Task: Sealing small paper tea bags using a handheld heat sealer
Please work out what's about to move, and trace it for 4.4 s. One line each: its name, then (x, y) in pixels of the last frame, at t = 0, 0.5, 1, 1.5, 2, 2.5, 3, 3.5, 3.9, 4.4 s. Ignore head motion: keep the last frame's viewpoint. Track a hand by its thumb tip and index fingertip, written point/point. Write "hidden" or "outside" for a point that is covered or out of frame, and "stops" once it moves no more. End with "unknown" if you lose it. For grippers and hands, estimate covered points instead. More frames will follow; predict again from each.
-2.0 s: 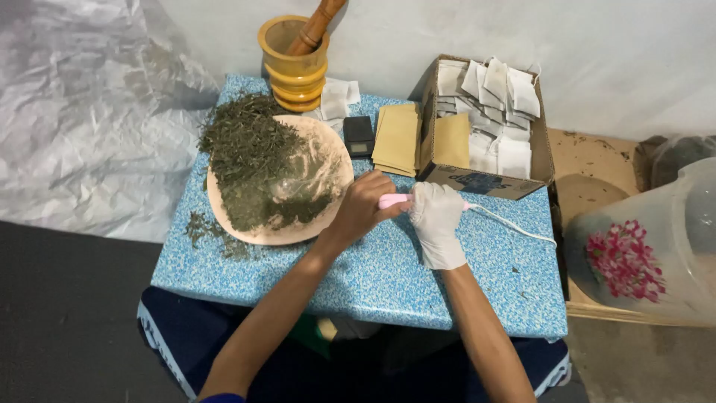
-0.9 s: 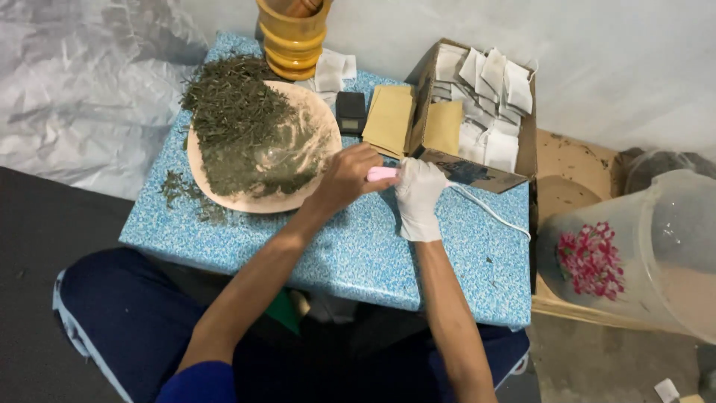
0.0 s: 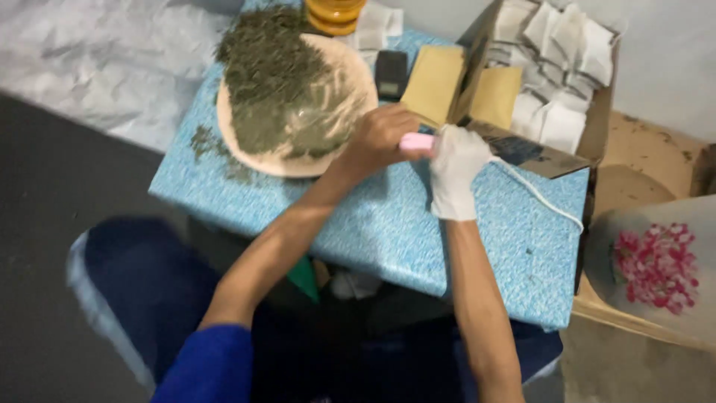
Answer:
pink handheld heat sealer: (426, 143) (424, 141) (425, 142) (428, 144) (427, 143) (428, 141) (447, 142) (450, 138) stops
left hand: (435, 150)/(417, 139) (433, 150)/(407, 141) (433, 152)/(405, 142) (435, 154)/(410, 143) (433, 154)/(409, 141) (431, 149)/(405, 138) (427, 147)/(412, 148) (435, 145)/(418, 147) (433, 142)/(417, 146) (430, 134)/(420, 139)
right hand: (438, 138)/(443, 144) (429, 132)/(439, 145) (439, 142)/(441, 146) (436, 142)/(439, 146) (437, 136)/(441, 144) (433, 136)/(445, 145) (472, 124)/(461, 144) (463, 125)/(463, 136) (465, 125)/(463, 135) (474, 123)/(468, 135)

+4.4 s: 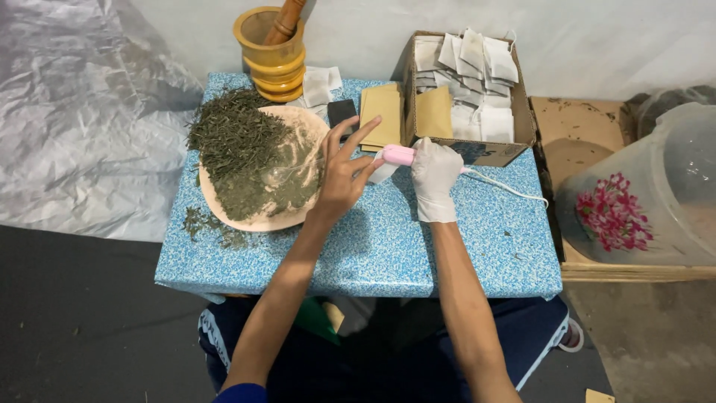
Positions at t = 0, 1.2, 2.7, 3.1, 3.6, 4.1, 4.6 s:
pink handheld heat sealer: (407, 157) (424, 156) (406, 161) (406, 162) (398, 160) stops
white paper tea bag: (383, 170) (382, 165) (375, 164) (377, 162) (368, 159) (366, 163) (368, 165)
left hand: (385, 160)/(379, 167) (378, 157)/(373, 165) (376, 161)/(381, 158) (375, 162)/(378, 159) (369, 156)/(375, 154) (371, 157)/(374, 152) (373, 160)/(374, 159)
right hand: (421, 141)/(420, 152) (436, 142)/(435, 153) (377, 172)/(409, 158) (377, 172)/(409, 161) (371, 172)/(401, 159) stops

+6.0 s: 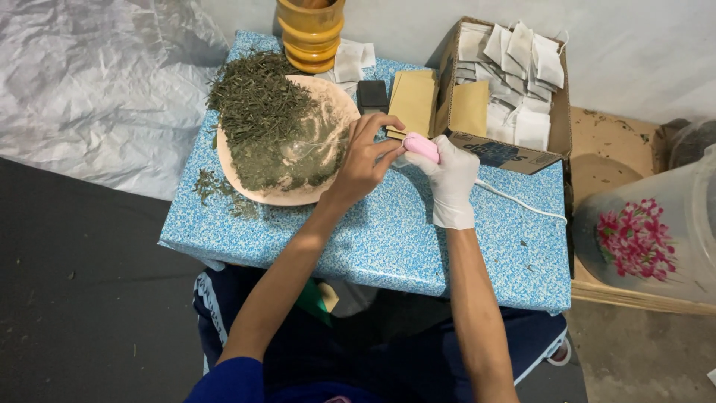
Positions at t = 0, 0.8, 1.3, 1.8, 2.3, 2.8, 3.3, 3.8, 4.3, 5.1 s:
pink handheld heat sealer: (428, 150) (440, 150) (455, 149) (434, 153) (431, 155) (426, 142) (435, 146) (430, 149) (428, 151) (420, 158)
white paper tea bag: (398, 157) (401, 146) (394, 137) (395, 145) (396, 142) (406, 137) (414, 141) (411, 141) (407, 141) hidden
left hand: (405, 149)/(402, 154) (395, 141)/(392, 148) (382, 135)/(384, 142) (389, 138)/(393, 140) (385, 136)/(388, 135) (392, 144)/(394, 137) (402, 149)/(405, 143) (400, 144)/(405, 144) (399, 146)/(401, 145) (409, 156)/(404, 149)
right hand: (402, 158)/(432, 157) (413, 153)/(441, 148) (425, 148)/(465, 138) (396, 158)/(452, 120) (396, 165)/(429, 142) (392, 162)/(428, 120) (403, 160)/(437, 140) (400, 159)/(432, 145) (400, 158)/(431, 148) (397, 162)/(421, 159)

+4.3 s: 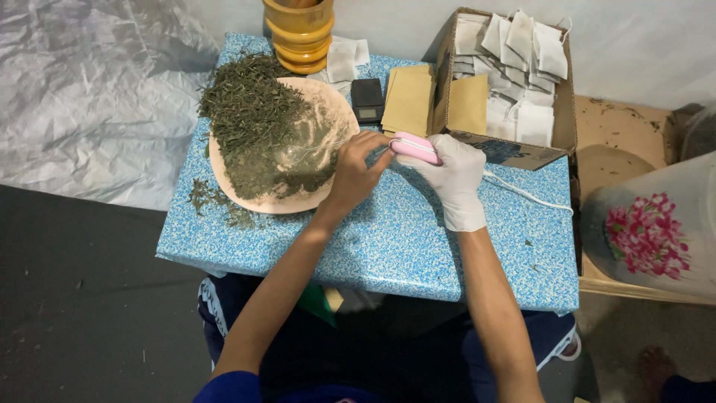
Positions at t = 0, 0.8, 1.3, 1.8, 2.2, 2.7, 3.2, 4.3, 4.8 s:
pink handheld heat sealer: (425, 152) (416, 161) (416, 159) (419, 164) (421, 166) (421, 168) (415, 162) (419, 157) (426, 155)
white paper tea bag: (403, 143) hidden hidden hidden hidden hidden hidden (383, 164) (399, 163)
left hand: (394, 149)/(397, 147) (404, 160)/(399, 152) (405, 155)/(399, 153) (404, 158)/(396, 155) (405, 160)/(396, 158) (407, 160)/(398, 158) (403, 159)/(397, 158) (410, 172)/(402, 153) (405, 165)/(402, 168)
right hand: (396, 161)/(428, 150) (393, 165)/(417, 161) (390, 168)/(421, 109) (441, 170)/(473, 92) (501, 153)/(416, 125) (503, 154)/(463, 93) (419, 147)/(420, 139) (437, 144)/(432, 161) (446, 141)/(439, 159)

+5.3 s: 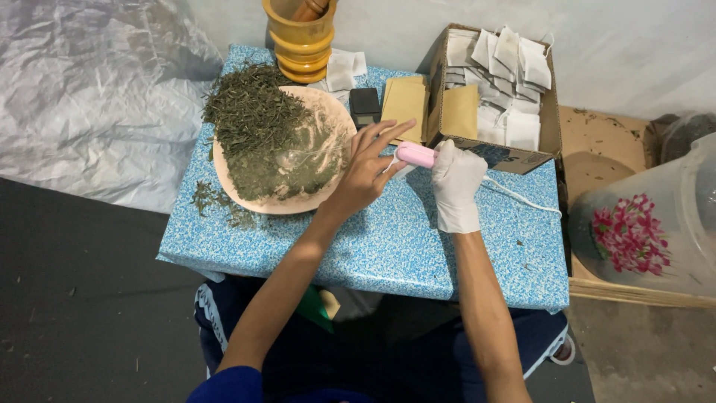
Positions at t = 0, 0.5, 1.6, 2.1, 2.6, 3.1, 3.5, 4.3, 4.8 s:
pink handheld heat sealer: (425, 158) (430, 157) (446, 158) (454, 155) (471, 151) (463, 151) (436, 159) (429, 161) (429, 162)
white paper tea bag: (402, 168) (397, 164) (399, 158) (408, 159) (397, 146) (401, 150) (404, 156) stops
left hand: (409, 165)/(408, 169) (407, 163)/(401, 167) (399, 154)/(397, 165) (395, 158)/(395, 160) (385, 149)/(385, 151) (386, 152)/(385, 159) (392, 158)/(390, 163) (396, 164)/(397, 168) (396, 163)/(395, 169)
right hand: (446, 144)/(438, 158) (448, 144)/(441, 159) (457, 142)/(452, 157) (476, 141)/(460, 157) (488, 134)/(474, 154) (437, 157)/(459, 154) (405, 172)/(437, 157) stops

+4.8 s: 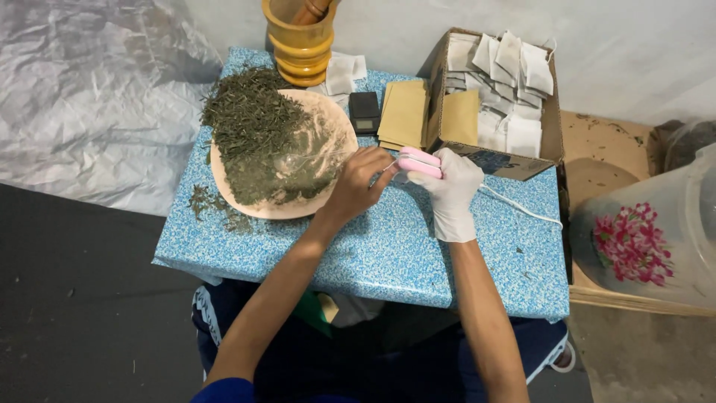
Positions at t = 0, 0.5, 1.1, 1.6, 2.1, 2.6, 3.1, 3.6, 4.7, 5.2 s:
pink handheld heat sealer: (430, 167) (431, 165) (427, 167) (425, 167) (428, 164) (428, 162) (430, 162) (434, 162) (433, 150) (424, 156)
left hand: (395, 167)/(394, 173) (397, 166)/(395, 174) (407, 178)/(402, 168) (406, 173)/(399, 176) (405, 170)/(406, 171) (406, 167)/(408, 167) (403, 164)/(400, 167) (396, 156)/(397, 159) (387, 157)/(383, 171) (390, 150)/(395, 161)
right hand: (406, 178)/(436, 166) (407, 177)/(437, 165) (401, 178)/(428, 171) (400, 178)/(429, 171) (402, 174)/(434, 169) (403, 171)/(435, 169) (406, 171)/(439, 170) (409, 171)/(440, 171) (402, 158)/(436, 139) (396, 162)/(424, 146)

